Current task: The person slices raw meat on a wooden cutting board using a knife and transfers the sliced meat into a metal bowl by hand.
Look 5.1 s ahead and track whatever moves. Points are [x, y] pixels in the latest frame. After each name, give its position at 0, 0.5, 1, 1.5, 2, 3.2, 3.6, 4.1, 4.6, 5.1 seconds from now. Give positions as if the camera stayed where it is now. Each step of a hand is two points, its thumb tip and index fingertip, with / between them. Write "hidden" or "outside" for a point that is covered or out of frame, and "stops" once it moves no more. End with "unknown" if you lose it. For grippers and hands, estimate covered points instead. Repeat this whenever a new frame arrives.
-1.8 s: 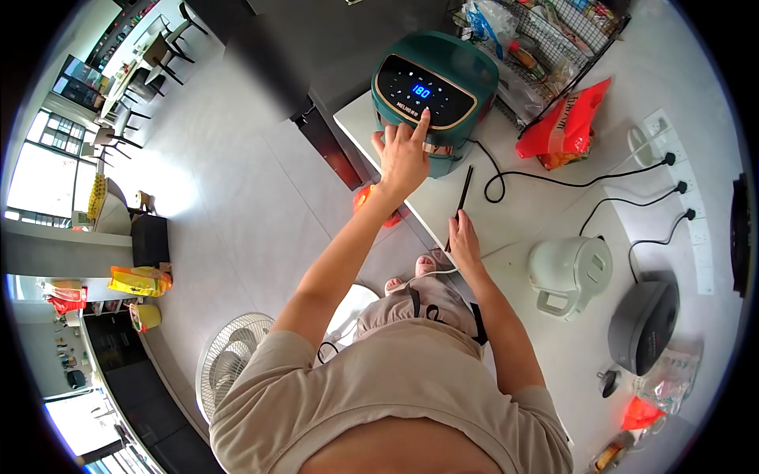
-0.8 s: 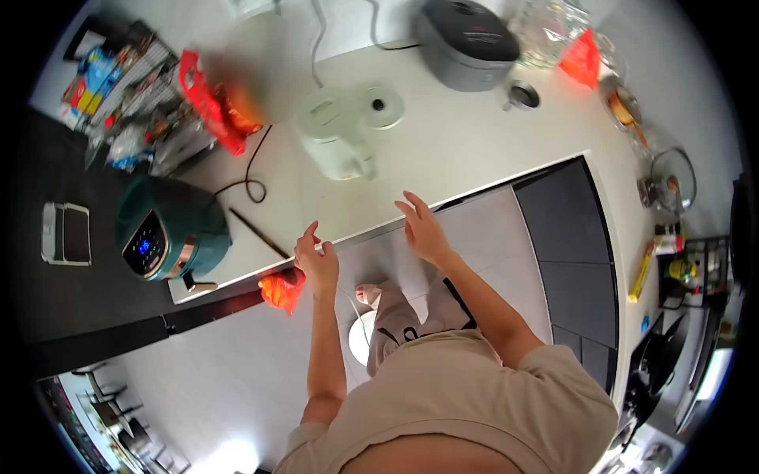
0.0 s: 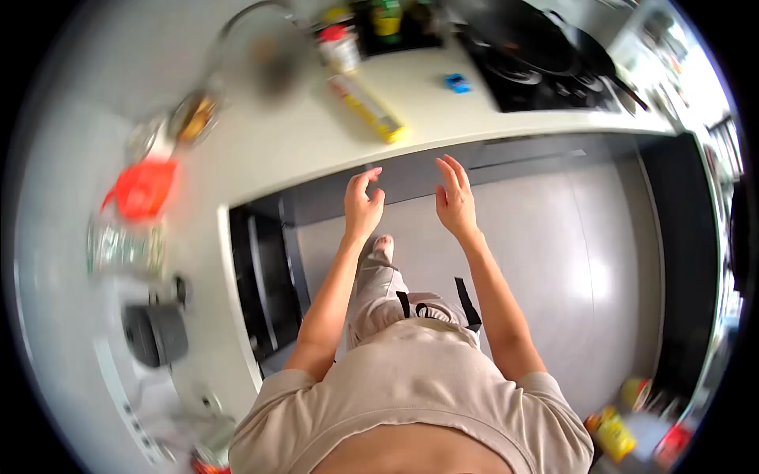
steel cleaver with black handle: hidden hidden hidden [712, 160] [712, 160] [715, 161] [717, 165] [719, 175] [718, 174] [715, 167]
left hand: [376, 191]/[379, 170] [571, 137]/[581, 132] [661, 182]/[666, 183] [694, 199]/[697, 200] [710, 203]/[712, 203] [714, 152]/[714, 148] [712, 152]/[712, 150] [712, 148]/[713, 145] [716, 161]/[717, 161] [715, 163]/[716, 164]
right hand: [443, 188]/[439, 161] [599, 177]/[613, 163] [669, 217]/[678, 213] [697, 228]/[703, 225] [712, 236]/[716, 235] [718, 165]/[718, 161] [721, 169]/[720, 168] [721, 178]/[721, 178] stops

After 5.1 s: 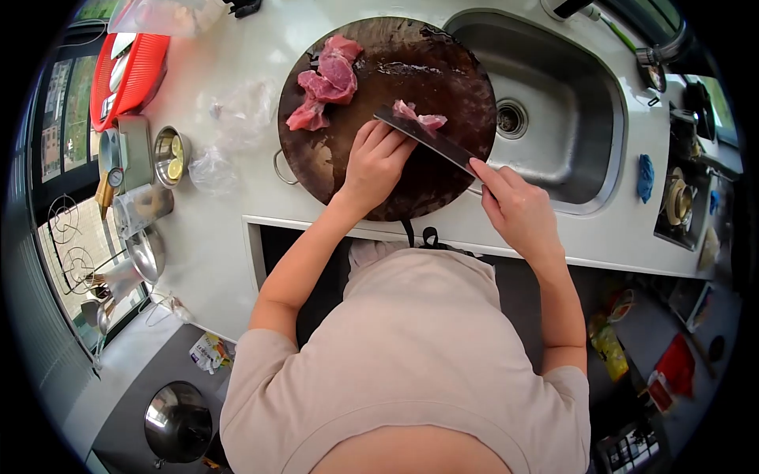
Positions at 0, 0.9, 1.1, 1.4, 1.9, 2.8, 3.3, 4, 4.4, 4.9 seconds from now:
steel cleaver with black handle: [432, 141] [455, 132] [458, 124] [430, 140] [429, 147] [422, 140] [412, 114] [417, 134] [417, 129] [409, 108]
left hand: [408, 147]/[418, 133] [410, 130]/[414, 116] [411, 138]/[402, 117] [402, 138]/[401, 117] [415, 147]/[417, 120] [418, 142]/[419, 115] stops
right hand: [488, 191]/[475, 163] [495, 190]/[490, 159] [487, 186]/[485, 157] [463, 196]/[461, 165] [466, 212]/[462, 178] [444, 209]/[450, 167] [442, 179]/[448, 148] [447, 198]/[453, 158] [444, 195]/[450, 156] [442, 167]/[445, 139]

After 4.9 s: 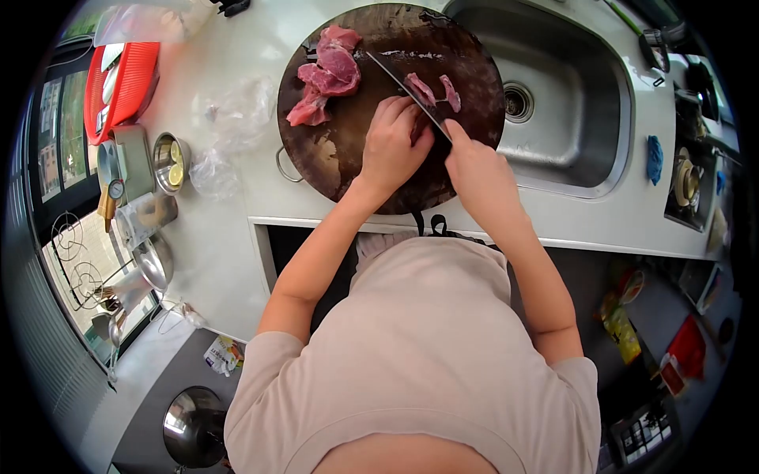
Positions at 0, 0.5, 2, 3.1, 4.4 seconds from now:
steel cleaver with black handle: [413, 96] [439, 137] [405, 107] [437, 147] [458, 125]
left hand: [424, 127]/[422, 107] [422, 132]/[418, 113] [419, 130]/[420, 108] [415, 138]/[418, 124] [406, 145]/[413, 132]
right hand: [451, 156]/[453, 126] [477, 200]/[477, 166] [449, 165]/[447, 127] [488, 205]/[482, 170] [493, 188]/[487, 158]

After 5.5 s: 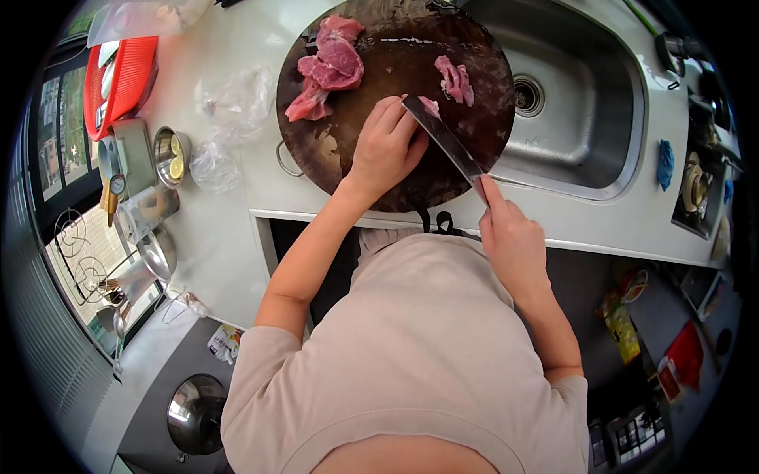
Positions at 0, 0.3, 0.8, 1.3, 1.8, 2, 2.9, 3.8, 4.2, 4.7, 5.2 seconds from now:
steel cleaver with black handle: [449, 146] [430, 122] [448, 139] [472, 122] [422, 121] [408, 98] [453, 116] [421, 116] [464, 136] [434, 136] [437, 139]
left hand: [420, 133]/[429, 109] [419, 128]/[422, 108] [418, 128]/[419, 107] [418, 132]/[421, 115] [418, 129]/[421, 107] [421, 127]/[422, 106] [416, 128]/[418, 113] stops
right hand: [487, 215]/[486, 176] [466, 193]/[470, 154] [479, 209]/[483, 175] [496, 191]/[497, 161] [459, 189]/[464, 148] [442, 169]/[449, 130] [487, 186]/[488, 155] [454, 182]/[457, 154] [491, 197]/[488, 169] [471, 205]/[472, 171] [470, 203]/[472, 171]

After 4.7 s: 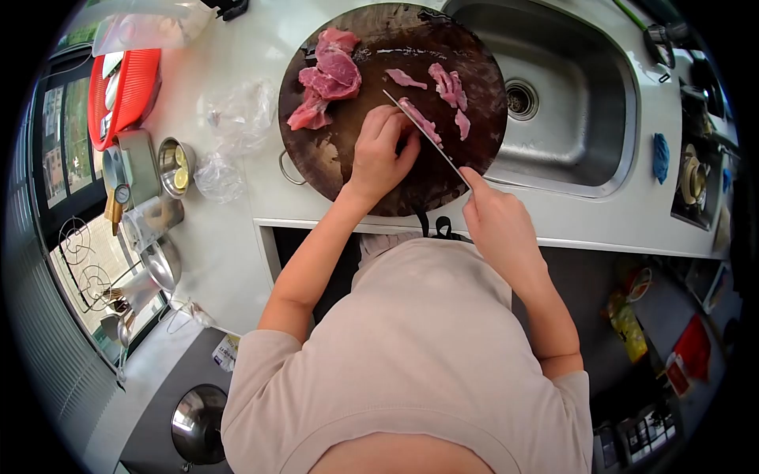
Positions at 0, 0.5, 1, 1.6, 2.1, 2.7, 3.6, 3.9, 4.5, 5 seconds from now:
steel cleaver with black handle: [429, 140] [433, 144] [459, 142] [421, 136] [422, 136] [458, 101] [457, 112] [454, 110] [440, 122] [449, 124]
long strip of raw meat: [409, 122] [407, 122] [410, 121] [406, 127] [405, 126] [406, 128] [373, 162] [394, 136] [415, 136] [397, 122]
left hand: [412, 135]/[409, 122] [409, 132]/[408, 119] [410, 131]/[407, 121] [409, 137]/[407, 123] [406, 137]/[408, 125] [402, 145]/[402, 137] [370, 171]/[337, 182] [385, 124]/[376, 110] [402, 140]/[411, 125] [388, 144]/[382, 125]
right hand: [468, 205]/[468, 173] [467, 204]/[468, 173] [489, 197]/[483, 174] [463, 198]/[460, 165] [454, 201]/[455, 173] [485, 168]/[482, 145] [484, 164]/[487, 176] [481, 168]/[470, 152] [472, 181]/[466, 156] [478, 185]/[472, 159]

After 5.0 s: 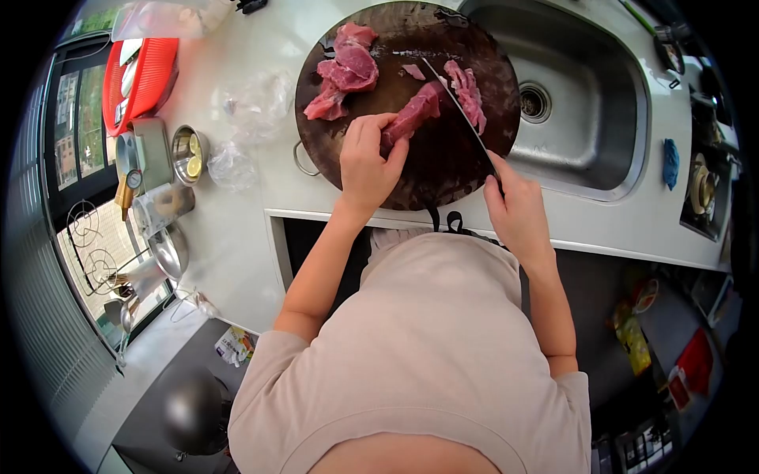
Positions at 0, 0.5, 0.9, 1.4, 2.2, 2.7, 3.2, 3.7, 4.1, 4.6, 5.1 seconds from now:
steel cleaver with black handle: [463, 118] [467, 131] [459, 128] [450, 138] [429, 134] [419, 123] [444, 147] [444, 147] [422, 120] [441, 149] [438, 148]
long strip of raw meat: [412, 115] [402, 119] [409, 115] [394, 122] [381, 119] [379, 116] [387, 115] [380, 115] [380, 116] [385, 114] [376, 115]
left hand: [402, 136]/[396, 117] [387, 144]/[389, 125] [416, 127]/[414, 108] [415, 140]/[423, 127] [411, 141]/[416, 128] [410, 140]/[420, 128] [410, 140]/[419, 128] [412, 142]/[417, 130] [411, 140]/[419, 128] [410, 139]/[418, 128] [411, 142]/[414, 133]
right hand: [490, 179]/[485, 154] [496, 195]/[491, 170] [493, 182]/[487, 158] [497, 191]/[489, 157] [484, 177]/[472, 145] [470, 164]/[468, 143] [496, 196]/[488, 168] [498, 193]/[488, 168] [471, 167]/[466, 142] [491, 199]/[484, 172] [485, 192]/[482, 169]

